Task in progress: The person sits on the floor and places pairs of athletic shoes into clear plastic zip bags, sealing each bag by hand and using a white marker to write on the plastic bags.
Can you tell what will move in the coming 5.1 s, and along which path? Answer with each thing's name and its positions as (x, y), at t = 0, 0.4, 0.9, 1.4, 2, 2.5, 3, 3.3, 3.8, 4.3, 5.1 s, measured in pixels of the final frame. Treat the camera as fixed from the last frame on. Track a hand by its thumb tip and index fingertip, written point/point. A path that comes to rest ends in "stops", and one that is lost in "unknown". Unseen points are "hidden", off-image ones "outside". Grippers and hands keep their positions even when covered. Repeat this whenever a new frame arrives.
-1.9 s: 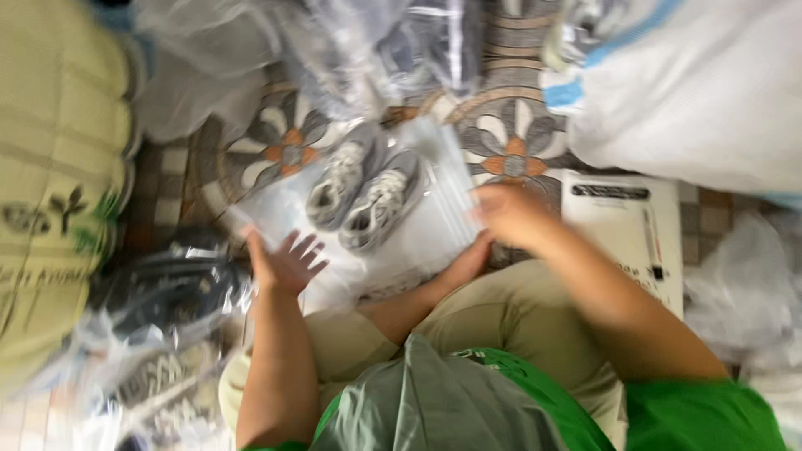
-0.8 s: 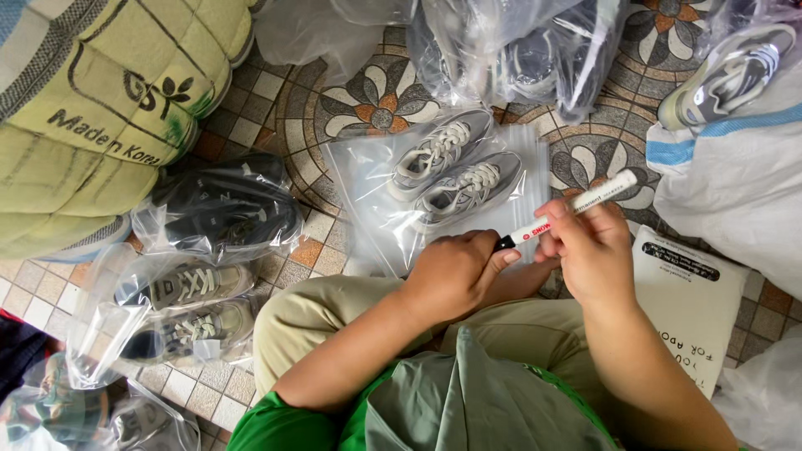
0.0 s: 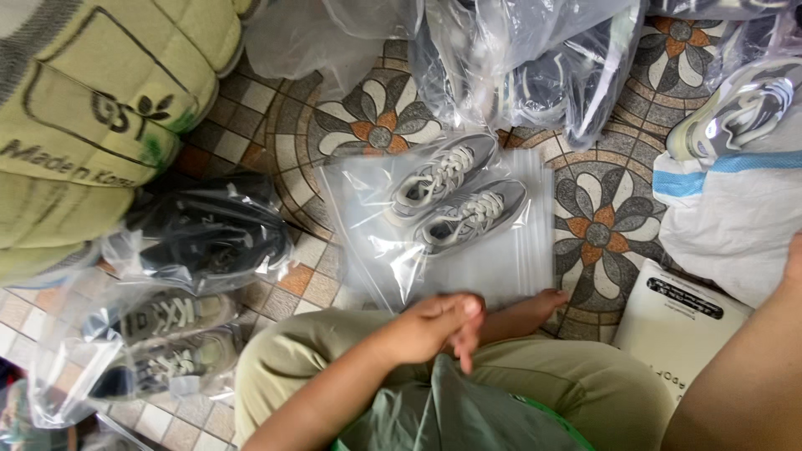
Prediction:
grey sneakers in clear zip bag: (456, 195) (455, 172) (441, 194) (440, 195) (441, 197) (442, 197) (445, 197) (444, 197) (444, 198) (442, 195) (434, 202)
white marker: (615, 187) (625, 166) (569, 177) (485, 201) (480, 207) (487, 205) (495, 201) (494, 198) (499, 194) (497, 207) (668, 208)
left hand: (481, 302)/(464, 330) (481, 221)/(489, 201) (449, 231)/(439, 197) (442, 238)/(423, 184) (441, 240)/(420, 190) (441, 240)/(421, 190) (441, 239)/(421, 190) (441, 239)/(421, 191) (442, 239)/(421, 189) (446, 211)/(436, 199) (429, 208)/(407, 163)
right hand: (774, 159)/(751, 169) (611, 152)/(619, 157) (562, 178)/(553, 171) (475, 209)/(475, 199) (471, 211)/(473, 206) (476, 209)/(477, 202) (488, 204)/(487, 199) (486, 201)/(486, 195) (491, 197)/(491, 190) (488, 215)/(493, 204) (657, 192)/(650, 205)

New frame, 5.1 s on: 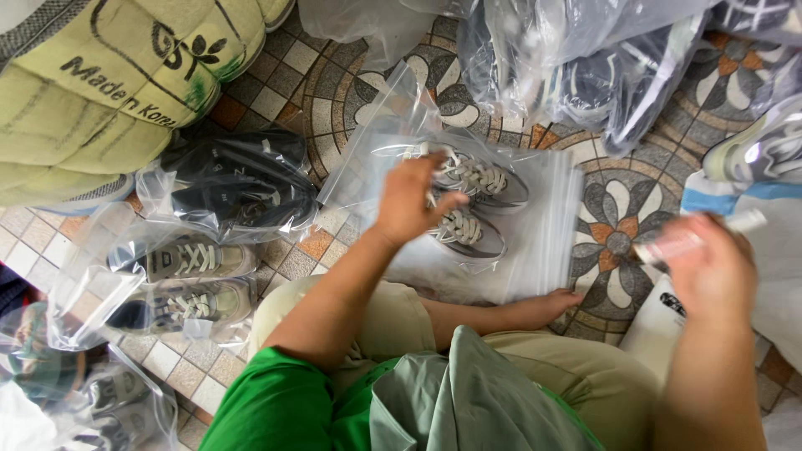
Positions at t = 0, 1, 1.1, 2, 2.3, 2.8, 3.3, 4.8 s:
grey sneakers in clear zip bag: (466, 200) (469, 199) (486, 207) (549, 343) (549, 331) (376, 279) (145, 246) (223, 253)
white marker: (695, 238) (621, 311) stops
left hand: (462, 205)/(444, 159) (415, 167)/(409, 187) (444, 185)/(445, 192) (541, 428)/(543, 396) (498, 390)/(490, 329) (225, 326)/(255, 304) (157, 357)/(189, 303) (313, 269)/(299, 244)
right hand: (688, 221)/(679, 232) (630, 268)/(641, 252) (622, 258)/(634, 239) (633, 371)/(621, 350) (662, 336)/(628, 313) (307, 244)/(335, 254) outside (582, 209)/(584, 195)

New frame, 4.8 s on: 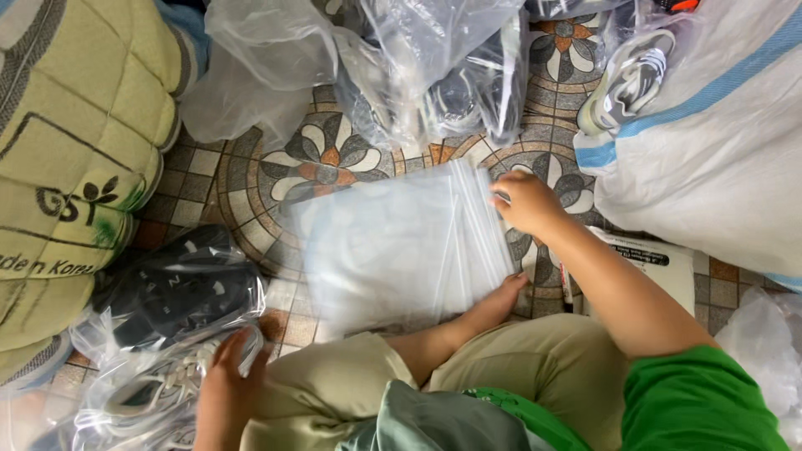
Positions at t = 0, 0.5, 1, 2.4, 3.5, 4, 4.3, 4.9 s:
crumpled empty frosted bag: (439, 31) (439, 31) (419, 30) (239, 14) (243, 26) stops
frosted shoe bag marked 45: (476, 98) (476, 98) (476, 98) (473, 65) (556, 170) (555, 169) (578, 195) (595, 246)
black New Balance sneaker: hidden hidden hidden (487, 58) (576, 164) (576, 165) (601, 188) (619, 237)
black New Balance sneaker: hidden hidden hidden (458, 69) (539, 178) (539, 175) (557, 201) (578, 253)
left hand: (272, 358)/(254, 340) (349, 341)/(334, 316) (318, 280)/(331, 268) (240, 53)/(210, 109) (416, 223)/(399, 223) (433, 245)/(420, 244) (451, 259)/(436, 257) (557, 196)/(504, 203)
right hand: (493, 207)/(491, 194) (424, 117)/(430, 54) (403, 113)/(409, 118) (459, 127)/(462, 87) (633, 189)/(610, 226) (577, 229)/(575, 233) (607, 248)/(603, 246) (628, 304)/(632, 314)

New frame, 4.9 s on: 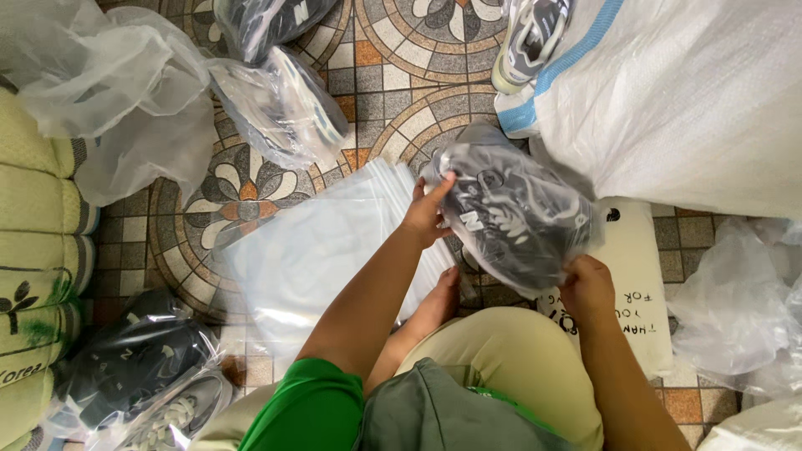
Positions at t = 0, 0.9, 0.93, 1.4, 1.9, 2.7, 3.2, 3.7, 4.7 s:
frosted shoe bag marked 45: (516, 213) (468, 236) (467, 242) (408, 285) (306, 326) (335, 277) (352, 270) (318, 267) (328, 278)
black New Balance sneaker: (536, 198) (461, 202) (459, 208) (396, 252) (298, 303) (324, 246) (343, 233) (313, 231) (326, 239)
black New Balance sneaker: (499, 225) (470, 291) (469, 297) (423, 330) (322, 358) (356, 305) (354, 303) (338, 327) (347, 329)
left hand: (454, 174)/(422, 187) (282, 311)/(361, 261) (282, 315)/(359, 267) (298, 348)/(302, 318) (313, 325)/(337, 304) (248, 294)/(289, 276) (302, 299)/(311, 295) (323, 298)/(312, 296) (333, 273)/(341, 287)
right hand: (562, 266)/(568, 276) (589, 249)/(604, 258) (584, 251)/(590, 252) (522, 256)/(537, 239) (342, 273)/(334, 268) (401, 228)/(394, 206) (384, 250)/(382, 232) (338, 258)/(338, 245) (338, 305)/(340, 300)

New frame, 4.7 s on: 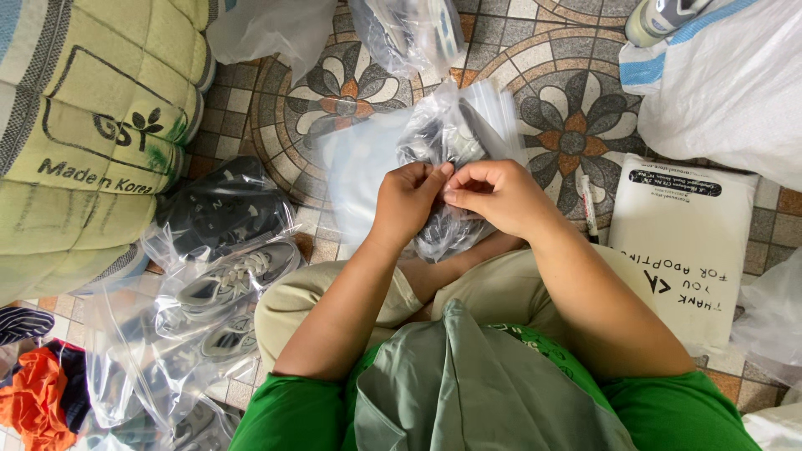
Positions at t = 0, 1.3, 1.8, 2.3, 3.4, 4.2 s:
frosted shoe bag marked 45: (449, 169) (479, 169) (521, 170) (455, 186) (477, 191) (574, 140)
black New Balance sneaker: (451, 135) (472, 138) (518, 152) (448, 170) (470, 174) (572, 114)
black New Balance sneaker: (445, 225) (469, 200) (488, 207) (443, 202) (468, 219) (548, 177)
left hand: (444, 172)/(445, 189) (385, 170)/(381, 191) (451, 128)/(461, 132) (487, 154)/(486, 167) (400, 184)/(407, 194) (459, 102)/(467, 104)
right hand: (448, 198)/(450, 195) (602, 162)/(609, 170) (511, 217)/(515, 194) (548, 202)/(551, 201) (497, 160)/(481, 160) (607, 119)/(589, 118)

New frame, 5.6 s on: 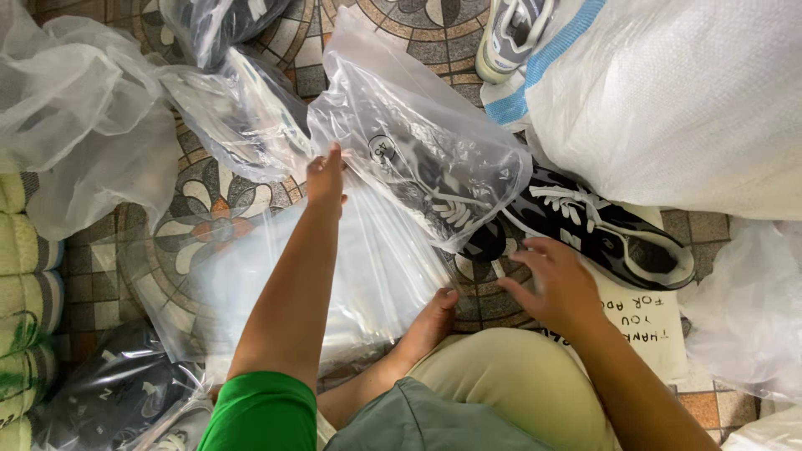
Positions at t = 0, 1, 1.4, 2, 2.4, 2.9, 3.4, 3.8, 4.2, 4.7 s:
frosted shoe bag marked 45: (420, 138) (363, 113) (398, 90) stops
black New Balance sneaker: (441, 200) (510, 281) (485, 233) (483, 165) (472, 160) stops
empty clear zip bag: (213, 282) (213, 282) (213, 282) (234, 313) (227, 311) (245, 404) (293, 378) (296, 376) (241, 428) (268, 403)
left hand: (339, 141)/(314, 160) (297, 74)/(302, 62) (321, 191)/(293, 176) (316, 280)/(287, 274) (291, 310)/(294, 304) (341, 372)/(340, 366) (337, 367)/(341, 375) (307, 368)/(313, 386) outside (277, 417)/(264, 385)
right hand: (509, 281)/(519, 255) (587, 342)/(596, 320) (546, 287)/(567, 276) (510, 228)/(530, 211) (478, 295)/(479, 268) (313, 398)/(327, 360) (333, 373)/(330, 364) (351, 342)/(351, 337) (395, 299)/(394, 292) (367, 365)/(360, 366)

